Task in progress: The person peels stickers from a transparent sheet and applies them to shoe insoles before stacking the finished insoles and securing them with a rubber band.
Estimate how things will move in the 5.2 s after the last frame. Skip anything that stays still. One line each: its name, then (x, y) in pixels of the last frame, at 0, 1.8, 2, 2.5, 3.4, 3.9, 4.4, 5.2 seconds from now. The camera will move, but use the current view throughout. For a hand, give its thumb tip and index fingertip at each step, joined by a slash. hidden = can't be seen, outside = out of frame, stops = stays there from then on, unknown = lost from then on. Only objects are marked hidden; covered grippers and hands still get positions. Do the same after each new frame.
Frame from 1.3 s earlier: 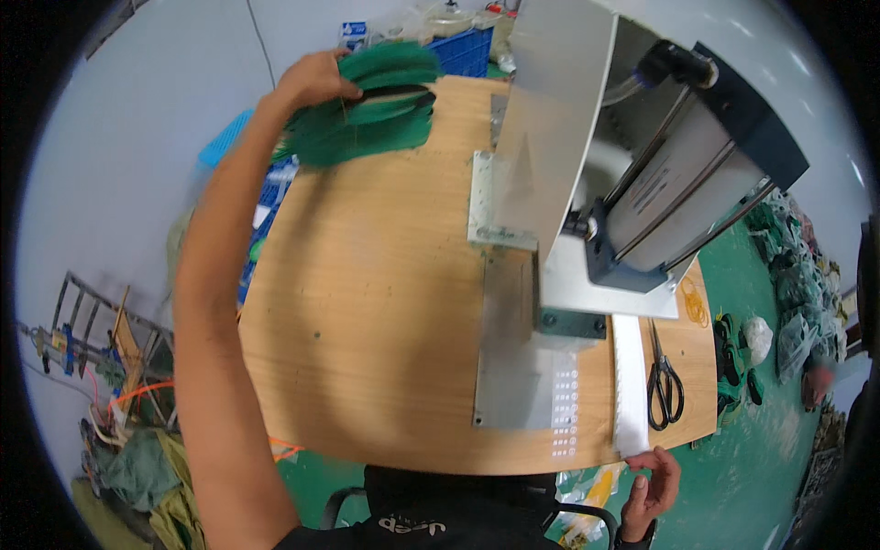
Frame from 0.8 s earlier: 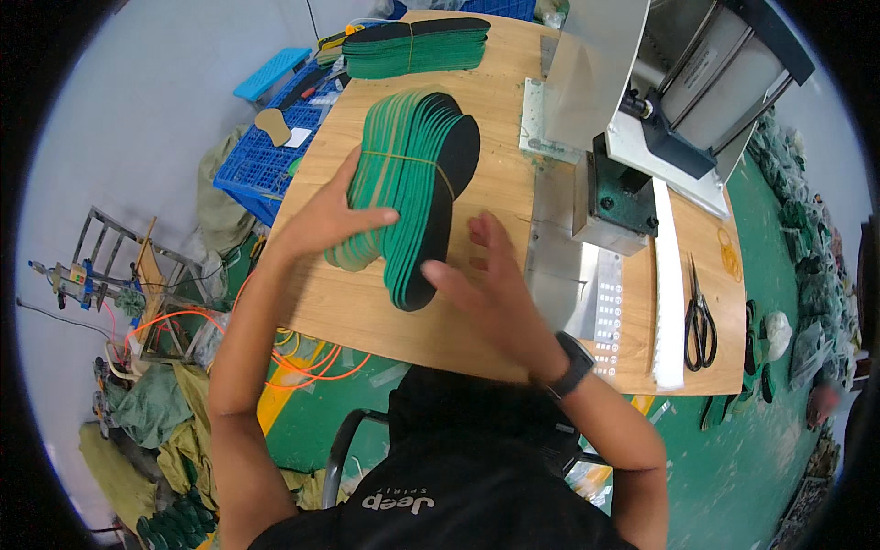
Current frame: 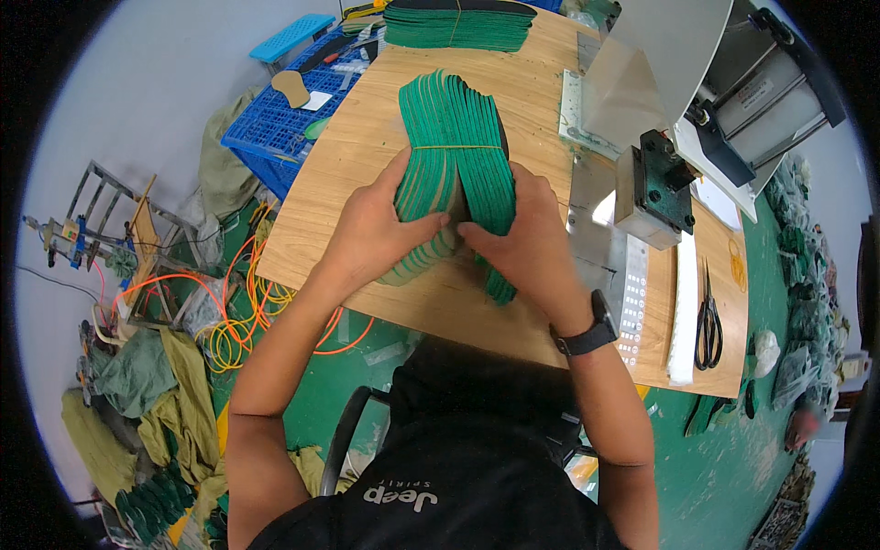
stack of black-topped green insoles: (484, 179) (541, 285) (523, 295) (490, 293) (490, 285) (504, 271) (514, 277) (535, 292)
stack of tan-topped green insoles: (428, 176) (417, 84) stops
left hand: (440, 221)/(419, 147) (472, 279)/(553, 216) (457, 295)/(517, 246) (433, 315)/(474, 184) (419, 294)/(417, 221) (419, 293)/(408, 212) (413, 274)/(408, 202) (440, 313)/(442, 206)
right hand: (477, 228)/(503, 172) (530, 329)/(548, 272) (524, 332)/(546, 270) (505, 344)/(499, 259) (558, 336)/(583, 267) (565, 322)/(596, 266) (576, 331)/(606, 274) (594, 352)/(620, 285)

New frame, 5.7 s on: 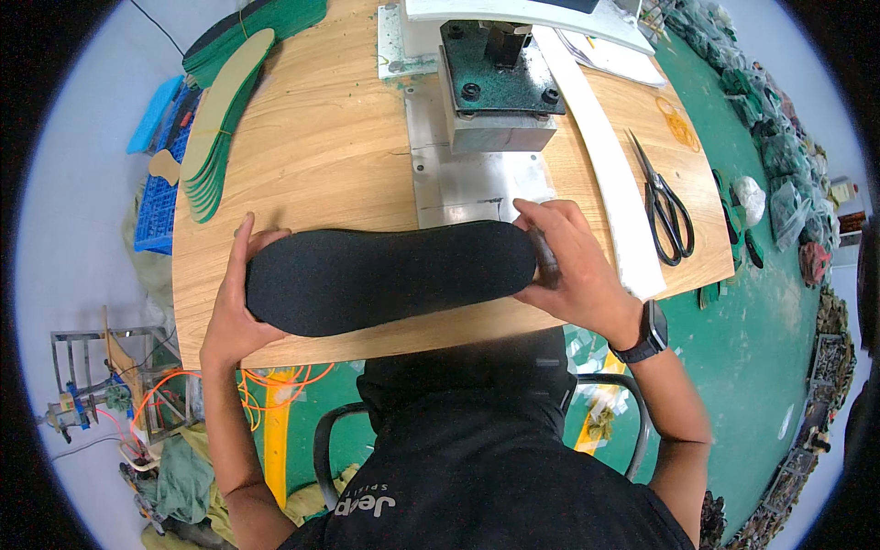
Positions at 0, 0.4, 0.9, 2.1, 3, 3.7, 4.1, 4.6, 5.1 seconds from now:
stack of black-topped green insoles: (389, 276) (384, 207) (386, 183) stops
transparent logo sticker strip: (533, 183) hidden hidden (517, 282) (501, 270) (513, 306) (513, 312) (583, 377) (502, 346)
black scissors: (663, 201) (663, 201) (663, 201) (663, 201) (582, 356) (560, 357) (561, 368) (681, 201) (652, 173)
left hand: (308, 329)/(254, 212) (302, 271)/(257, 164) (300, 243)/(263, 137) (509, 285)/(512, 292) (483, 276)/(491, 280) (501, 308)/(503, 311) (500, 319)/(491, 323) (545, 393)/(549, 381) (483, 329)/(484, 313)
right hand: (517, 287)/(521, 203) (498, 223)/(515, 158) (491, 197)/(513, 144) (600, 302)/(620, 277) (571, 415)/(564, 329) (561, 430)/(546, 329) (552, 418)/(554, 353) (674, 220)/(688, 196) (489, 376)/(504, 360)

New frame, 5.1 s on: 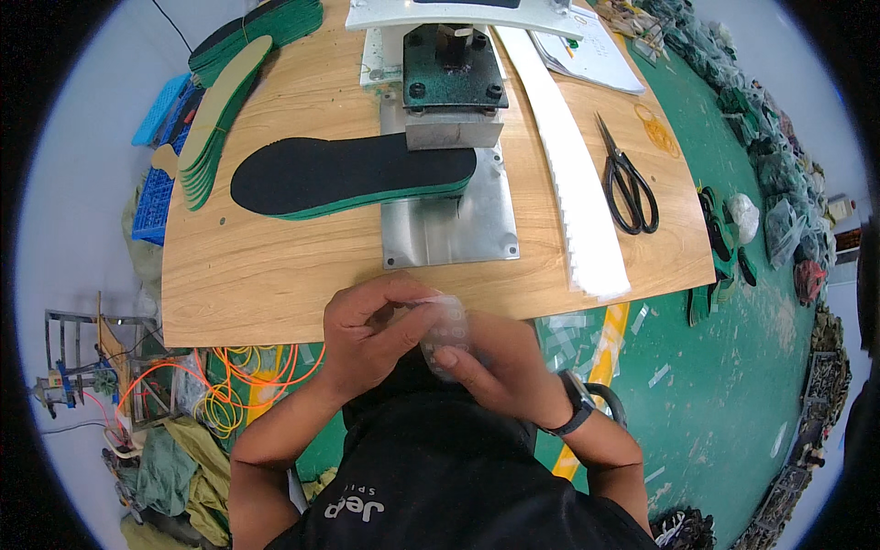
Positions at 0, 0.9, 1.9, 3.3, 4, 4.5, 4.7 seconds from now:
transparent logo sticker strip: (444, 330) (448, 210) (449, 213) (439, 213) (446, 203) (448, 202) (444, 209)
left hand: (430, 315)/(432, 299) (384, 202)/(376, 139) (371, 187)/(363, 159) (378, 197)/(376, 126) (330, 134)/(340, 127) (343, 127)/(346, 132) (357, 150)/(353, 132)
right hand: (436, 362)/(454, 350) (457, 184)/(444, 204) (457, 202)/(449, 226) (455, 179)/(440, 207) (464, 189)/(452, 217) (459, 188)/(450, 219) (457, 187)/(447, 218)

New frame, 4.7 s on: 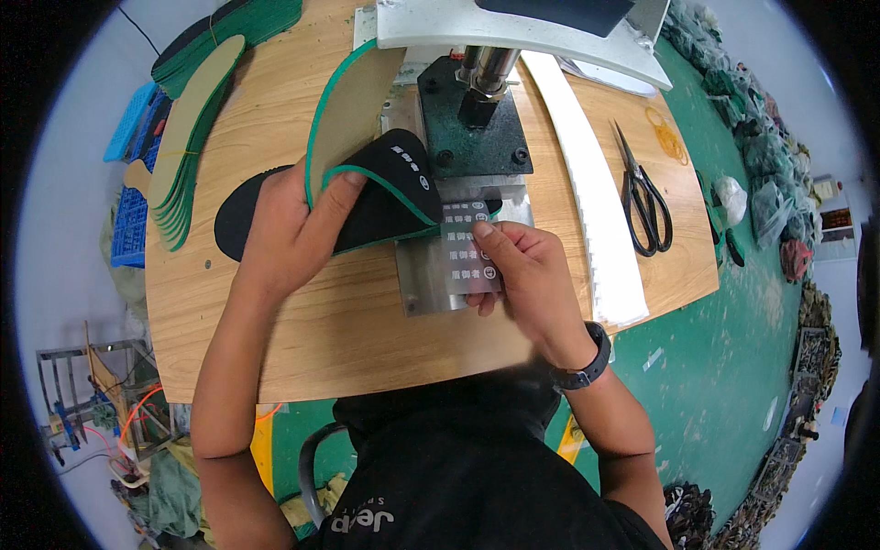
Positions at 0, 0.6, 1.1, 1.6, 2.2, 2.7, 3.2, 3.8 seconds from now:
transparent logo sticker strip: (467, 247) (508, 240) (466, 227) (457, 234) (454, 230) (460, 215) (459, 218) (458, 224)
left hand: (366, 186)/(356, 158) (374, 219)/(366, 167) (313, 173)/(318, 167) (318, 175)/(321, 166) (385, 238)/(368, 146) (313, 181)/(326, 163) (323, 193)/(331, 171) (386, 242)/(368, 145)
right hand: (482, 222)/(471, 257) (534, 247)/(516, 258) (489, 235)/(478, 258) (477, 234)/(473, 262) (482, 233)/(474, 255) (481, 229)/(480, 260) (481, 228)/(482, 261) (483, 232)/(476, 255)

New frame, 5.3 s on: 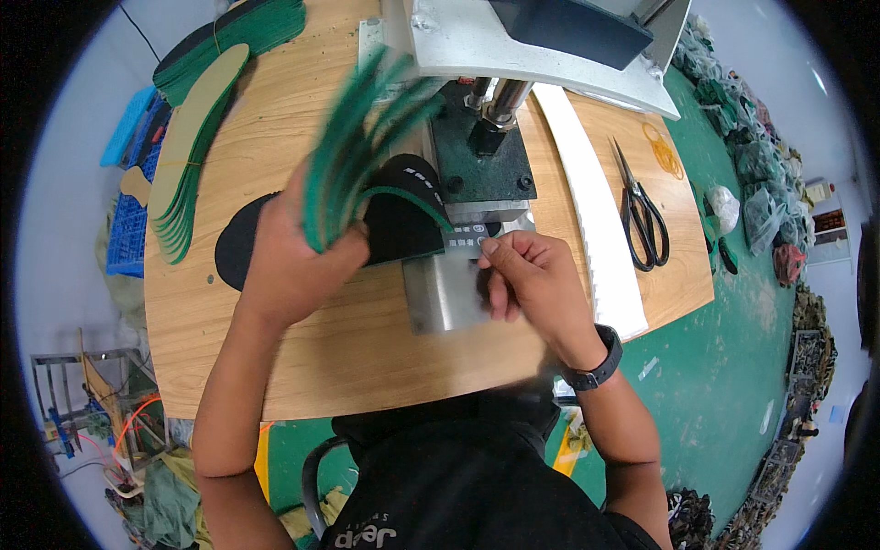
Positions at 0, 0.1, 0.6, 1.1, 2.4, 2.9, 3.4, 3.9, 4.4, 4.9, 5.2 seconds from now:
stack of black-topped green insoles: (374, 220) (381, 216) (370, 215) (355, 215) (383, 207) (348, 219) (348, 223) (344, 220) stops
transparent logo sticker strip: (469, 238) (467, 233) (510, 223) (464, 220) (448, 219) (719, 208) (453, 223) (461, 217) (460, 215) (458, 208) (458, 208)
left hand: (359, 234)/(352, 155) (388, 254)/(372, 140) (352, 213)/(346, 176) (330, 204)/(327, 177) (382, 250)/(374, 134) (324, 210)/(322, 172) (307, 207)/(298, 165) (315, 204)/(305, 176) (323, 208)/(311, 174) (322, 200)/(313, 171) (315, 194)/(306, 173)
right hand: (491, 243)/(485, 269) (494, 241)/(485, 264) (527, 237)/(514, 253) (485, 235)/(487, 258) (468, 246)/(473, 229) (761, 244)/(757, 240) (473, 259)/(479, 254) (460, 276)/(471, 236) (463, 267)/(469, 226) (466, 288)/(471, 270) (466, 301)/(461, 265)

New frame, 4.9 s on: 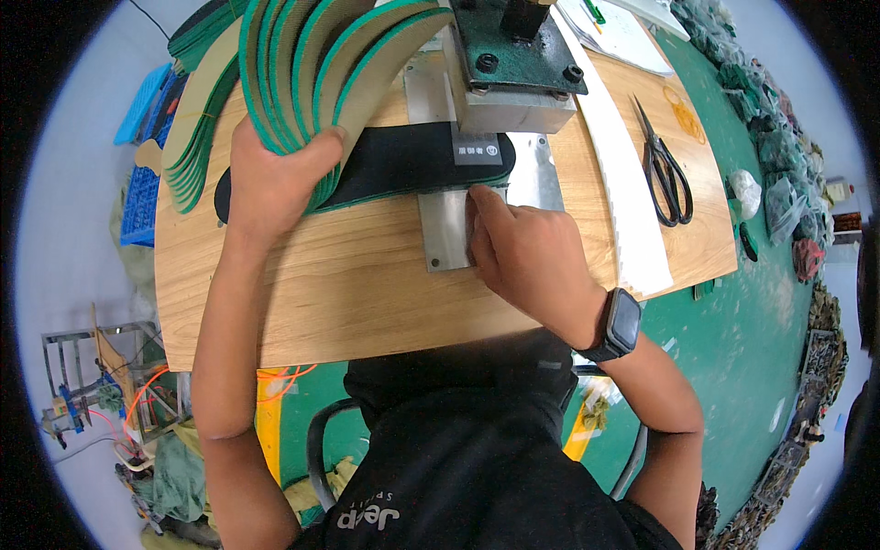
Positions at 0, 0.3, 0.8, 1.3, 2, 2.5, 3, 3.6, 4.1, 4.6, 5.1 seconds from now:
stack of black-topped green insoles: (360, 159) (356, 158) (373, 151) (369, 136) (357, 145) stops
transparent logo sticker strip: hidden hidden hidden (606, 144) (580, 307) (538, 320) (487, 267) (518, 295) (513, 335) (507, 341) (508, 344)
black scissors: (661, 164) (661, 164) (661, 164) (661, 164) (661, 164) (669, 170) (722, 287) (606, 358) (593, 357) (583, 362) (578, 364)
left hand: (335, 132)/(327, 107) (329, 128)/(320, 110) (357, 140)/(348, 89) (370, 124)/(316, 26) (571, 301)/(609, 276) (531, 237)/(563, 256) (480, 242)/(494, 244) (515, 279)/(515, 281) (525, 307)/(515, 311) (518, 312)/(508, 319) (515, 311)/(510, 319)
right hand: (484, 231)/(489, 213) (483, 243)/(478, 205) (644, 194)/(647, 175) (588, 87)/(610, 97) (585, 405)/(603, 392) (684, 196)/(696, 188) (693, 334)/(717, 259) (601, 442)/(592, 313) (603, 447)/(574, 327) (596, 452)/(562, 334) (603, 451)/(553, 340)

